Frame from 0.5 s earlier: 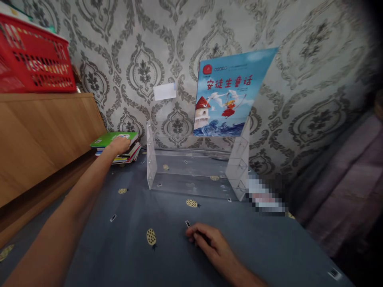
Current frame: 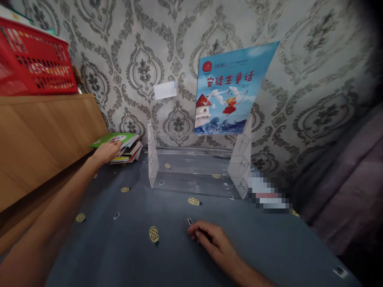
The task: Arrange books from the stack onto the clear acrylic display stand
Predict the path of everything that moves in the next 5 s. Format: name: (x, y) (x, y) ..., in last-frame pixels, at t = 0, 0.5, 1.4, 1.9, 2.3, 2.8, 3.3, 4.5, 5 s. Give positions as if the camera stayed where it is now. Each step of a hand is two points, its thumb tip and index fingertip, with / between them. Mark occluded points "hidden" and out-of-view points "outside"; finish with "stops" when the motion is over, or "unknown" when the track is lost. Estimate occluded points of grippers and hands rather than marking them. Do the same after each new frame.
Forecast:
green picture book: (116, 140) (116, 143) (115, 148) (119, 142) (117, 147) (115, 154) (118, 169) (118, 198) (118, 198)

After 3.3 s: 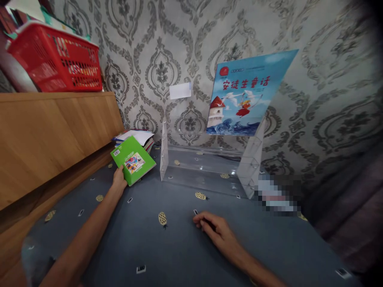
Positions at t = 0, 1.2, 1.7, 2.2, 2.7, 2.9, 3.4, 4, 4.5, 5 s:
green picture book: (133, 160) (131, 185) (131, 185) (138, 195) (147, 214) (158, 222) (185, 239) (232, 276) (238, 279) (236, 273)
left hand: (123, 165)/(125, 162) (130, 169)/(129, 169) (129, 170)/(128, 168) (134, 176)/(131, 175) (141, 183)/(136, 183) (149, 185)/(147, 180) (167, 198)/(167, 195) (195, 220)/(189, 213) (190, 217)/(189, 213) (214, 240)/(218, 224)

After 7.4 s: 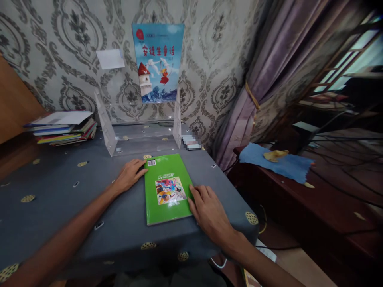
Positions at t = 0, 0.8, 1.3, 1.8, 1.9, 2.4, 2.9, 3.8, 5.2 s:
left hand: (146, 168)/(148, 162) (148, 172)/(150, 163) (146, 172)/(150, 162) (145, 172)/(153, 162) (145, 172)/(153, 164) (145, 170)/(153, 164) (158, 161)/(158, 161) (172, 156)/(172, 154) (182, 159)/(184, 156)
right hand: (189, 196)/(187, 188) (184, 171)/(180, 161) (176, 161)/(175, 154) (143, 171)/(142, 157) (143, 171)/(143, 157) (154, 168)/(153, 158) (165, 166)/(163, 157) (179, 153)/(173, 152) (184, 148)/(179, 147)

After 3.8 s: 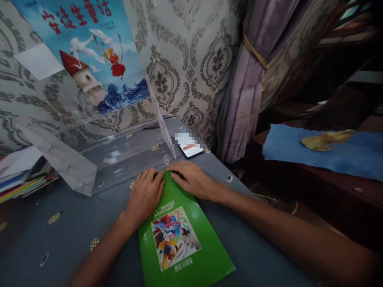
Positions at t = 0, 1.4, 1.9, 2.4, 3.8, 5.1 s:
green picture book: (175, 228) (172, 230) (172, 231) (172, 232) (170, 230) (167, 238)
left hand: (163, 181)/(163, 175) (178, 184)/(181, 176) (179, 190)/(183, 181) (186, 203)/(188, 188) (206, 245)/(208, 228) outside/(228, 281)
right hand: (171, 174)/(164, 172) (177, 163)/(170, 163) (179, 169)/(173, 168) (184, 178)/(177, 176) (199, 202)/(189, 199) outside/(222, 286)

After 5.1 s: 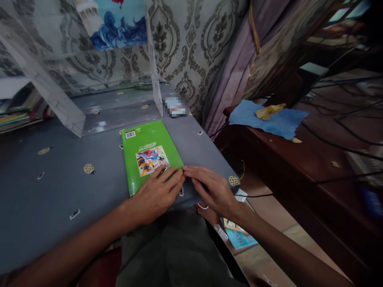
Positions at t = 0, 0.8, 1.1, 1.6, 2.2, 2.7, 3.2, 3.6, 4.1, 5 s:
green picture book: (151, 155) (148, 155) (148, 156) (148, 155) (153, 157) (154, 158) (143, 141) (155, 124) (152, 150) (155, 156)
left hand: (177, 190)/(185, 177) (138, 205)/(150, 192) (126, 210)/(139, 196) (128, 172)/(129, 159) (133, 152)/(130, 139) (137, 142)/(136, 139) (124, 123)/(120, 115) (125, 132)/(133, 117) (134, 160)/(147, 147) (127, 146)/(138, 139)
right hand: (194, 180)/(181, 173) (186, 185)/(176, 179) (162, 199)/(148, 194) (157, 180)/(147, 171) (155, 142)/(153, 131) (156, 141)/(154, 131) (157, 130)/(154, 126) (170, 120)/(167, 114) (164, 144)/(156, 138) (166, 147)/(155, 145)

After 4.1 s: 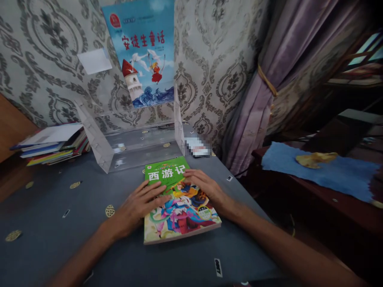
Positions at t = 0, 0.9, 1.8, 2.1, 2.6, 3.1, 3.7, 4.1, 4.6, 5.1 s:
green picture book: (176, 199) (178, 205) (179, 206) (179, 207) (179, 208) (177, 209) (177, 208) (177, 206) (177, 205) (176, 203)
left hand: (155, 208)/(171, 195) (148, 189)/(160, 181) (147, 181)/(154, 174) (147, 180)/(153, 174) (162, 176)/(167, 173) (173, 170)/(185, 162) (177, 170)/(187, 166) (178, 172)/(188, 169) (177, 176)/(189, 174) (180, 184)/(193, 181)
right hand: (188, 193)/(180, 185) (190, 195)/(178, 192) (152, 192)/(149, 176) (164, 187)/(161, 172) (184, 165)/(177, 160) (188, 154)/(184, 156) (188, 153)/(184, 155) (189, 153)/(185, 157) (190, 156)/(185, 161) (193, 162)/(188, 167)

